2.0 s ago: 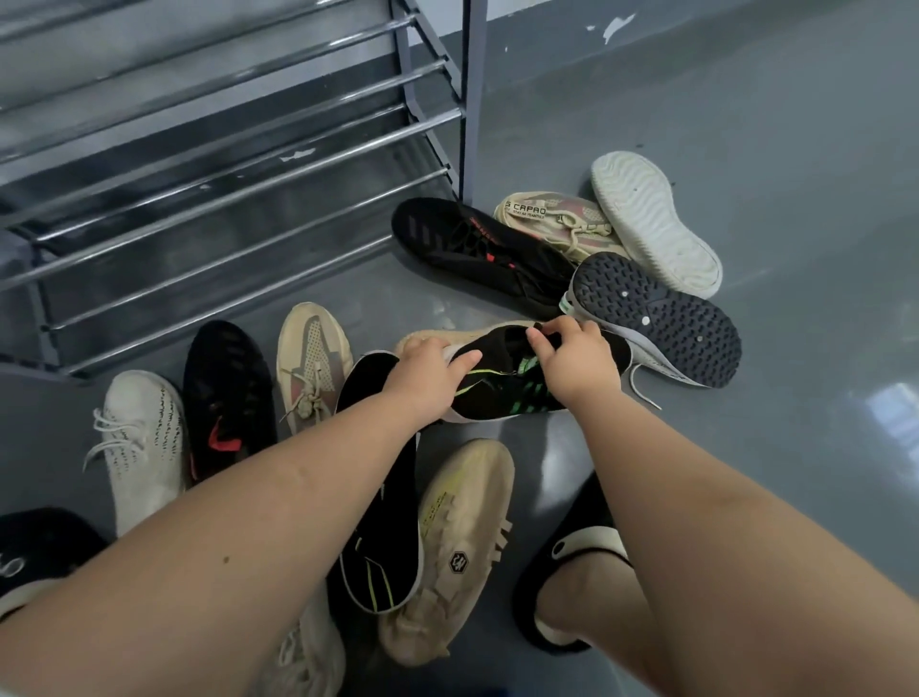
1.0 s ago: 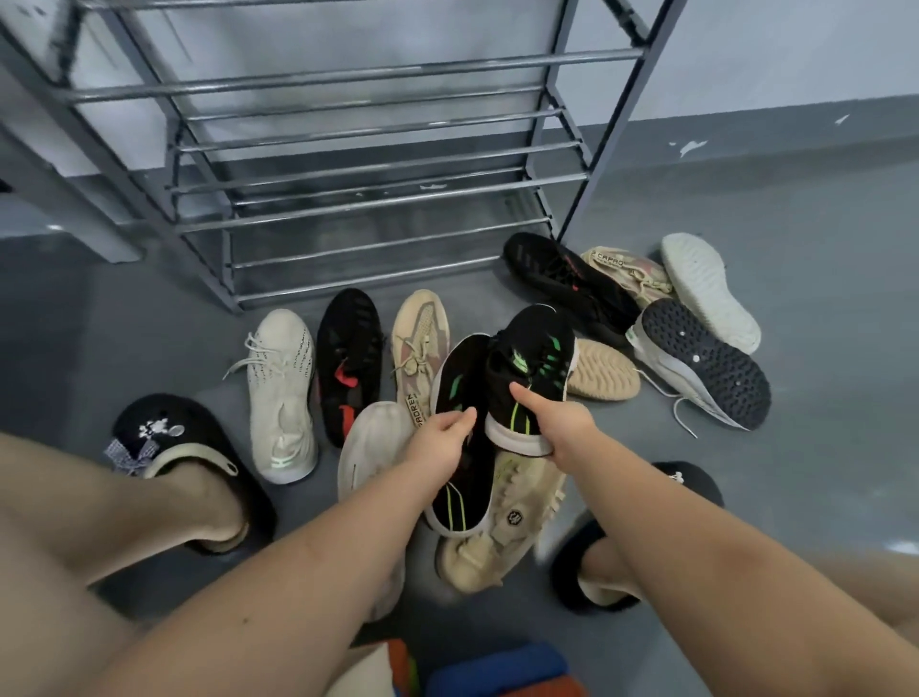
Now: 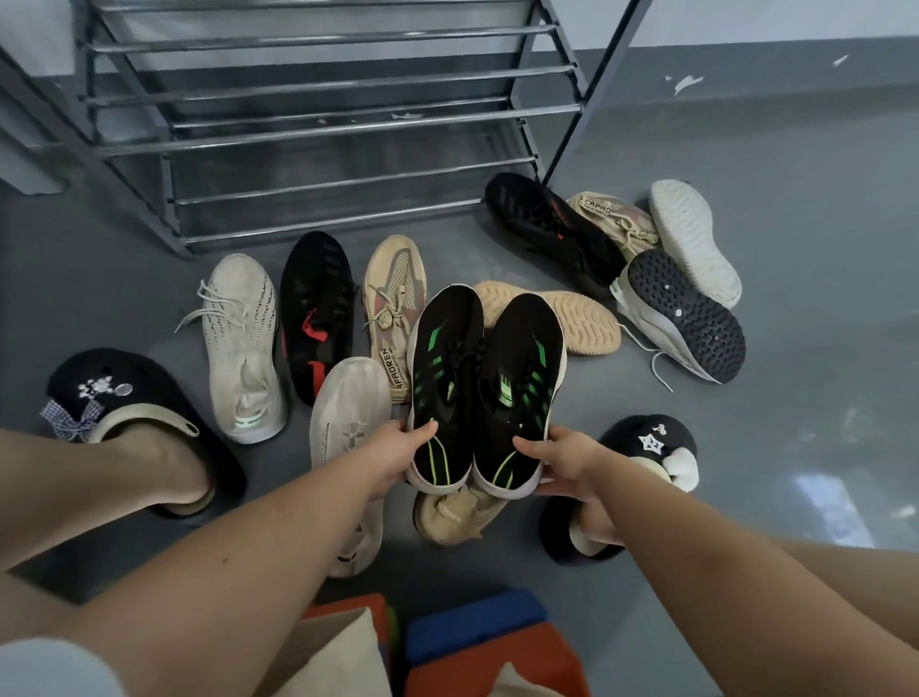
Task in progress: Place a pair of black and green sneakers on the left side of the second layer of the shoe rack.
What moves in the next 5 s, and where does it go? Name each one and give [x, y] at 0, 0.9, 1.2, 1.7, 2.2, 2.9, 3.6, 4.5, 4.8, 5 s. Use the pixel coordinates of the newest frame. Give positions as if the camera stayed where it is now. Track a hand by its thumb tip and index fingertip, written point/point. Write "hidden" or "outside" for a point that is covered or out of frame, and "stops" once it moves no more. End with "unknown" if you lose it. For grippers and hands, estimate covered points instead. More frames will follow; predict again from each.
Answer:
black and green sneaker: [517, 392] [599, 170] [549, 42] outside outside outside outside outside stops
black and green sneaker: [444, 388] [457, 180] [378, 67] outside outside outside outside outside outside outside
left hand: [436, 424]/[428, 431] [416, 199]/[443, 223] [317, 53]/[355, 102] outside outside outside outside outside [344, 75]/outside [421, 130]/outside
right hand: [509, 445]/[512, 440] [626, 212]/[592, 229] [593, 83]/[545, 123] outside outside outside outside [223, 5]/outside [391, 123]/outside [506, 188]/[531, 64]

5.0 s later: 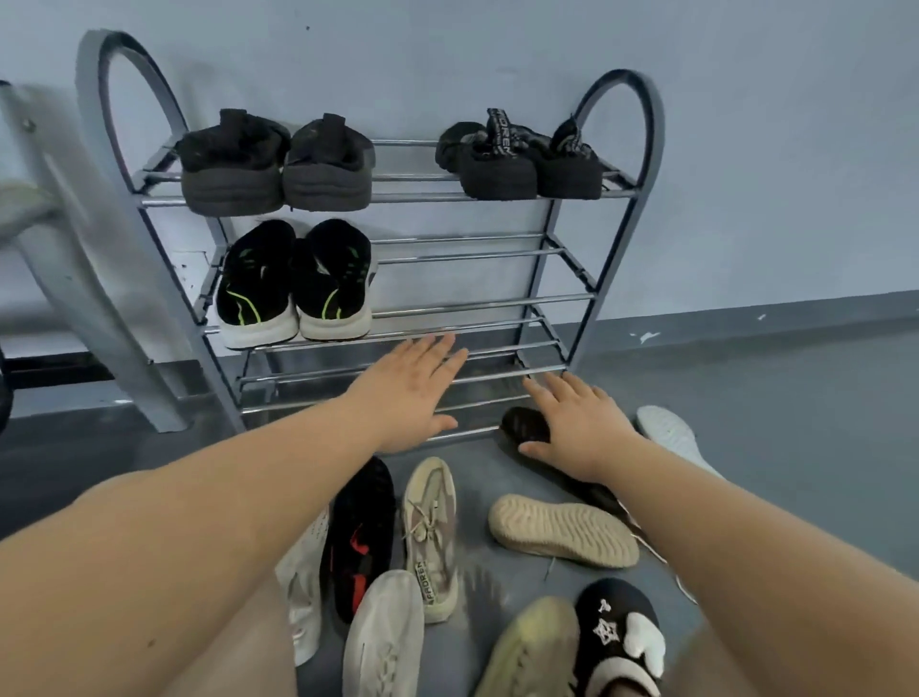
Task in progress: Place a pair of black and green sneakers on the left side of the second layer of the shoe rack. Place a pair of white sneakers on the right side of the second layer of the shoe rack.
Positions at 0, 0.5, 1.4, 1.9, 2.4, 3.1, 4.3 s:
white sneaker with green tab and dark sole: [688, 525] [688, 525] [688, 525] [685, 535] [659, 468] [456, 410] [463, 367]
left hand: [462, 411]/[465, 337] [577, 439]/[582, 376] [649, 492]/[641, 458] [650, 504]/[635, 505] [634, 419]/[599, 433] [450, 318]/[426, 340] [460, 369]/[472, 394]
right hand: [515, 438]/[524, 367] [632, 424]/[629, 363] [691, 507]/[697, 481] [670, 504]/[682, 514] [648, 435]/[647, 439] [461, 360]/[469, 368] [485, 367]/[520, 334]

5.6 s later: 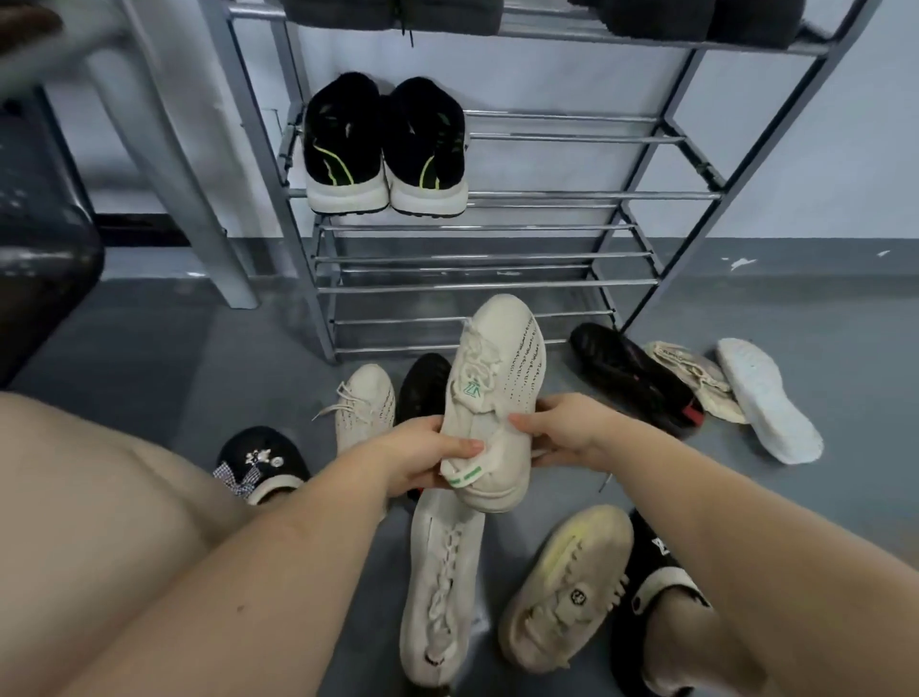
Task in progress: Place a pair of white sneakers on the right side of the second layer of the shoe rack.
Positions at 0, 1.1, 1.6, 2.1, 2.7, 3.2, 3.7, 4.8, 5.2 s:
white sneaker with green tab and dark sole: [494, 400] [436, 413] [438, 415] [440, 408] [485, 406] [571, 370] [611, 325] [780, 258] [739, 183]
white sneaker with green tab and dark sole: [365, 410] [358, 413] [364, 419] [367, 417] [414, 409] [507, 361] [541, 304] [701, 233] [659, 158]
left hand: [484, 449]/[487, 433] [366, 453]/[340, 458] [371, 455]/[364, 481] [371, 459]/[364, 485] [399, 432]/[414, 451] [477, 389]/[493, 401] [506, 334]/[517, 356] [651, 257]/[653, 284] [611, 188]/[623, 214]
right hand: [505, 423]/[506, 416] [442, 426]/[456, 429] [430, 419]/[458, 434] [423, 436]/[461, 416] [481, 428]/[494, 418] [562, 409]/[584, 392] [606, 372]/[602, 344] [781, 295]/[758, 287] [737, 222]/[722, 211]

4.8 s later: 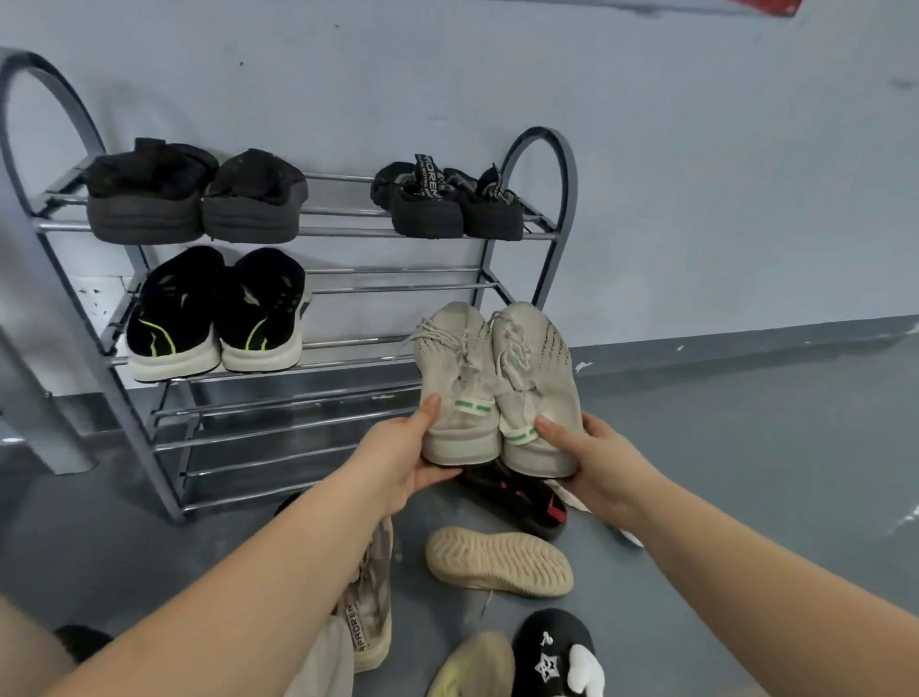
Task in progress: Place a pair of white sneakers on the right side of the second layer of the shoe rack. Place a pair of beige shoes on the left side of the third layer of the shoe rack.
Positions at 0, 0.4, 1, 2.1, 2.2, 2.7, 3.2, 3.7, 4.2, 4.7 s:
white sneaker with green tab and dark sole: [536, 388] [500, 334] [466, 305] [464, 300] [463, 297] [466, 309] stops
white sneaker with green tab and dark sole: [457, 382] [425, 329] [409, 300] [414, 297] [412, 295] [408, 314] stops
off-white lace-up shoe: [327, 664] [327, 664] [327, 664] [327, 664] [327, 664] [327, 664] [327, 664] [327, 664] [327, 664] outside
left hand: [440, 397]/[452, 416] [407, 342]/[420, 362] [398, 307]/[409, 324] [405, 299]/[399, 320] [411, 298]/[385, 306] [432, 367]/[401, 332] [370, 507]/[371, 444] [253, 560]/[245, 508] [302, 635]/[293, 608] [326, 630]/[310, 635]
right hand: [532, 421]/[537, 407] [502, 362]/[497, 352] [471, 319]/[469, 314] [486, 288]/[480, 317] [479, 282]/[482, 313] [448, 354]/[481, 330] [430, 496]/[445, 431] [390, 569]/[410, 518] [328, 647]/[339, 604] [322, 637]/[344, 636]

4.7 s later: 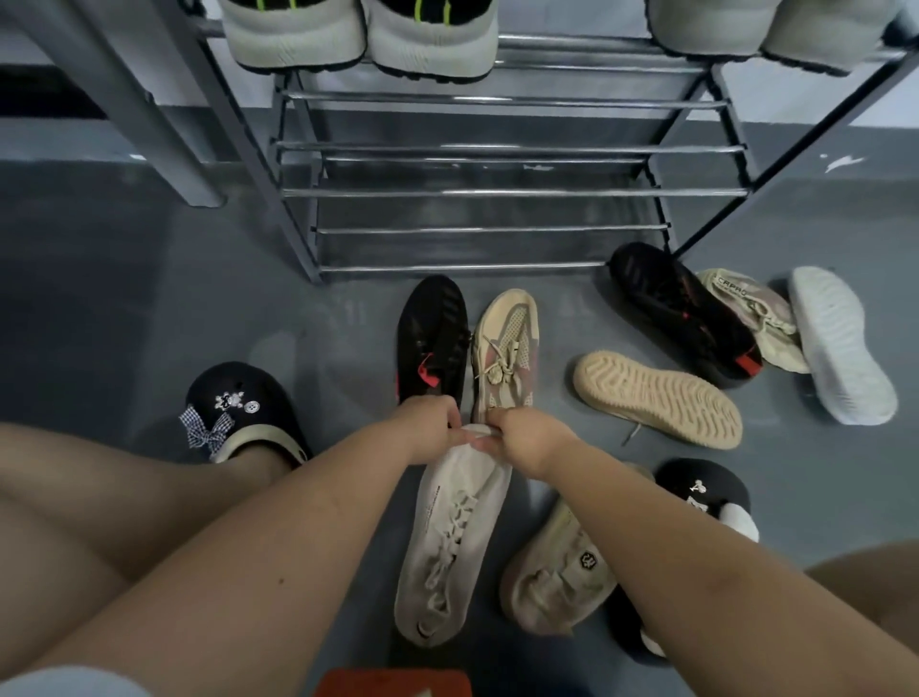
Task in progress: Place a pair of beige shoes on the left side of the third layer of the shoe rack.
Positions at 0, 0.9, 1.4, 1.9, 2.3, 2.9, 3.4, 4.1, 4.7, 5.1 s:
off-white lace-up shoe: [451, 535] [471, 363] [468, 365] [379, 378] [363, 372] [355, 362] stops
beige shoe with yellow stripe: [658, 400] [658, 400] [658, 400] [658, 400] [658, 400] [658, 400] [658, 400] [657, 396] [667, 416] [617, 422]
left hand: [477, 435]/[456, 430] [444, 319]/[457, 353] [435, 347]/[453, 379] [346, 366]/[361, 391] [336, 372]/[335, 363] [507, 403]/[510, 350] [588, 458]/[597, 404] [601, 396]/[588, 347] [614, 392]/[586, 390] [597, 368]/[581, 365]
right hand: [472, 439]/[492, 440] [494, 356]/[500, 374] [474, 352]/[476, 375] [387, 368]/[385, 375] [382, 372]/[396, 359] [560, 429]/[577, 385] [649, 463]/[668, 419] [672, 391]/[685, 361] [639, 391]/[657, 379] [625, 379]/[631, 383]

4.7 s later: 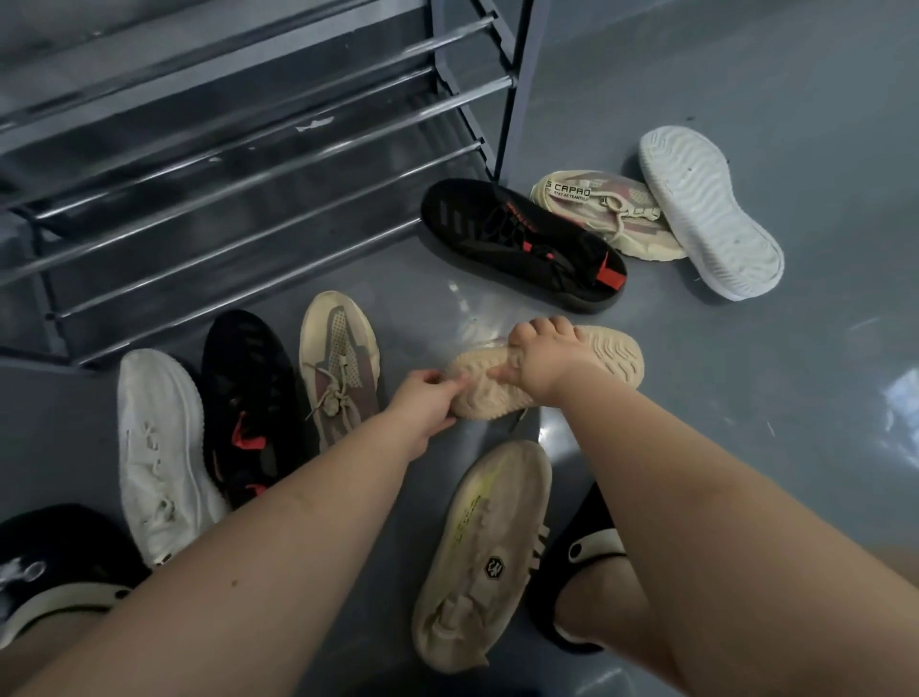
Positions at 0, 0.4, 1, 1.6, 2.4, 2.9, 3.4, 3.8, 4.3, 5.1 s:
beige shoe with yellow stripe: [543, 369] [475, 410] [297, 427] [293, 437] [355, 429] [558, 429] [577, 438] [579, 440] [476, 407] [359, 427]
beige shoe with yellow stripe and black badge: [482, 555] [482, 555] [482, 555] [482, 555] [482, 555] [482, 555] [479, 550] [482, 542] [370, 477] [270, 462]
left hand: [467, 373]/[448, 374] [413, 371]/[407, 366] [299, 470]/[259, 413] [233, 472]/[274, 468] [306, 494]/[329, 468] [422, 534]/[417, 517] [475, 509]/[467, 504] [469, 495]/[456, 489] [321, 446]/[321, 438] [203, 458]/[216, 449]
right hand: [488, 365]/[516, 335] [448, 372]/[477, 360] [285, 388]/[300, 407] [276, 449]/[290, 449] [343, 497]/[365, 475] [534, 483]/[564, 470] [544, 477]/[576, 475] [552, 479]/[578, 470] [460, 459]/[481, 431] [335, 468]/[385, 445]

